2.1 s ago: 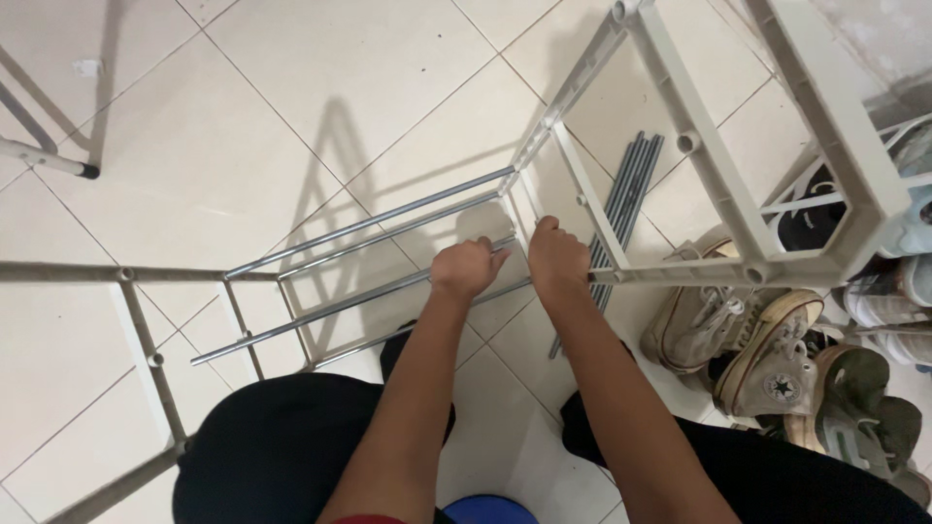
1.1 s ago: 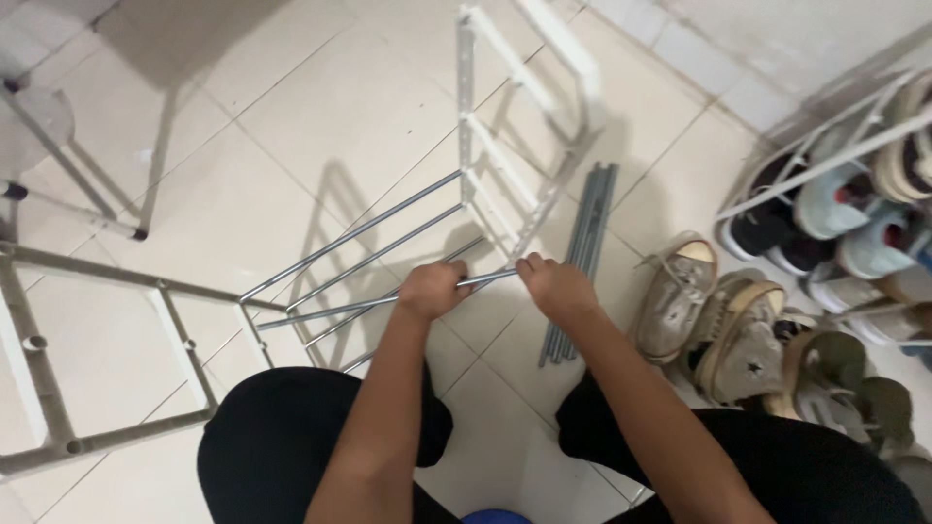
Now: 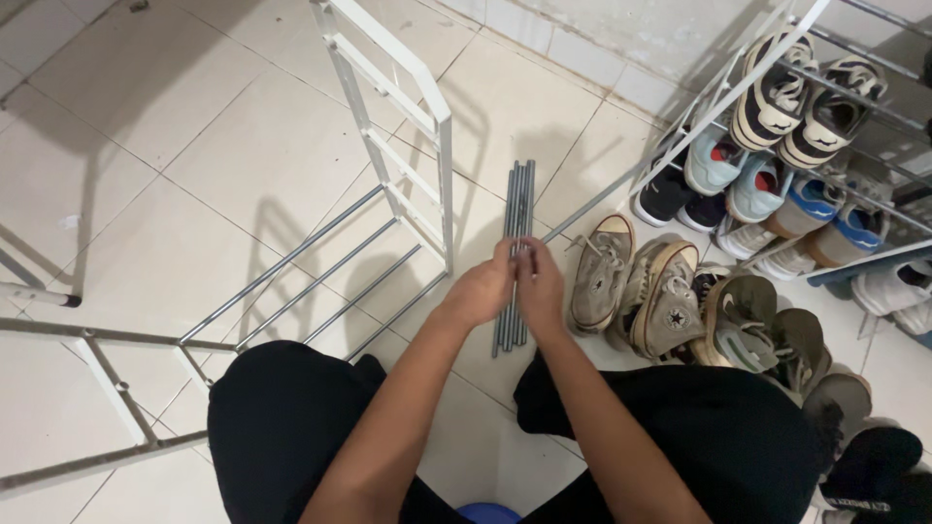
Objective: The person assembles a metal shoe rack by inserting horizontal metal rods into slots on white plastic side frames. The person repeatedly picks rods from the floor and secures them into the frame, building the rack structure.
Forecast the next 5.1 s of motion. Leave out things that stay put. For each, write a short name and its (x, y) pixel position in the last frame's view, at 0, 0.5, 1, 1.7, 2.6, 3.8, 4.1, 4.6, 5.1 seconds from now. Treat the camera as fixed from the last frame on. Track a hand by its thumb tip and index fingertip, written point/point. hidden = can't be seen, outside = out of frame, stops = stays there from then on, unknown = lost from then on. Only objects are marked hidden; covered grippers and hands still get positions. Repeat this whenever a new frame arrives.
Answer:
white shoe rack frame with metal rods: (320, 279) (320, 279) (320, 279) (320, 279) (320, 279) (303, 314) (322, 312) (349, 289) (324, 299)
gray metal rod: (561, 227) (532, 215) (528, 243) hidden hidden hidden hidden hidden hidden
gray metal crossbar rod: (282, 263) (282, 263) (282, 263) (282, 263) (282, 263) (350, 250) (374, 245) (396, 235) (400, 231)
left hand: (516, 265)/(510, 243) (511, 275)/(507, 266) (484, 284)/(486, 273) (476, 286)/(477, 274) (326, 313)/(317, 300) (152, 274)/(162, 279) (152, 256)/(157, 270) (181, 237)/(184, 246) (180, 232)/(188, 248)
right hand: (524, 256)/(524, 241) (520, 259)/(530, 246) (516, 269)/(523, 268) (504, 266)/(516, 261) (326, 291)/(325, 273) (275, 266)/(283, 248) (259, 270)/(267, 250) (261, 231)/(294, 246) (244, 244)/(264, 236)

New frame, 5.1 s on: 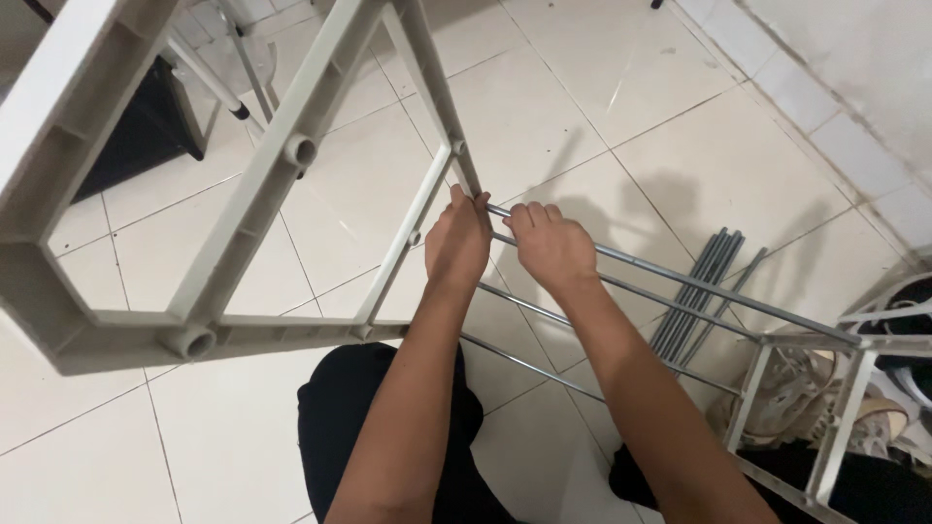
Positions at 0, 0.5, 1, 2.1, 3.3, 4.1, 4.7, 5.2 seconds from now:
gray metal crossbar rod: (663, 272) (663, 271) (663, 273) (663, 270) (656, 275) (658, 279) (639, 275) (621, 273)
right hand: (507, 221)/(525, 220) (503, 215)/(507, 206) (498, 201)/(490, 209) (502, 209)/(511, 209) (493, 208)/(503, 228) (489, 202)/(493, 224) (484, 213)/(495, 231) (560, 259)/(583, 255)

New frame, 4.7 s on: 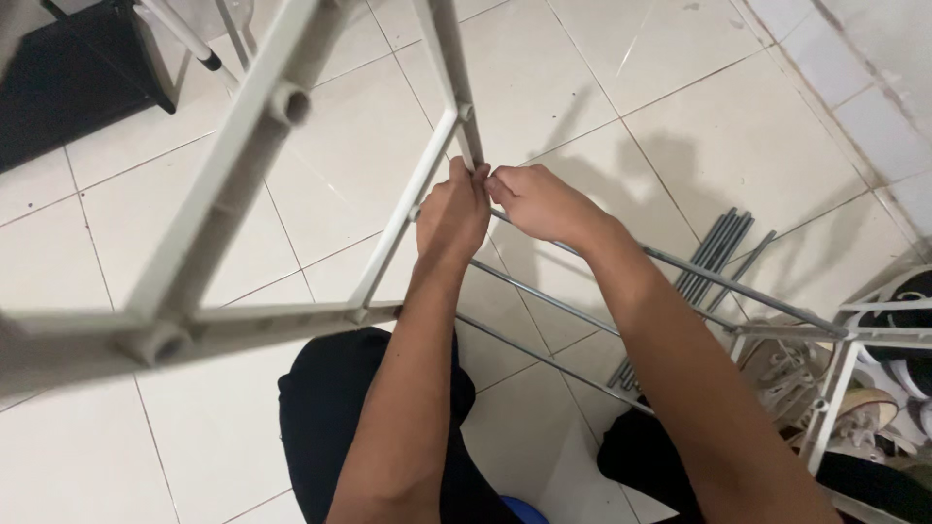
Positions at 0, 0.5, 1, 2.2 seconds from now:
white shoe rack frame with metal rods: (546, 294) (557, 295) (565, 295) (535, 273)
gray metal crossbar rod: (663, 256) (642, 253) (605, 251) (550, 226)
left hand: (484, 166)/(471, 182) (475, 168)/(466, 184) (465, 179)/(451, 193) (441, 218)/(423, 213)
right hand: (495, 184)/(505, 204) (575, 236)/(601, 231) (649, 280)/(673, 295) (594, 241)/(595, 231)

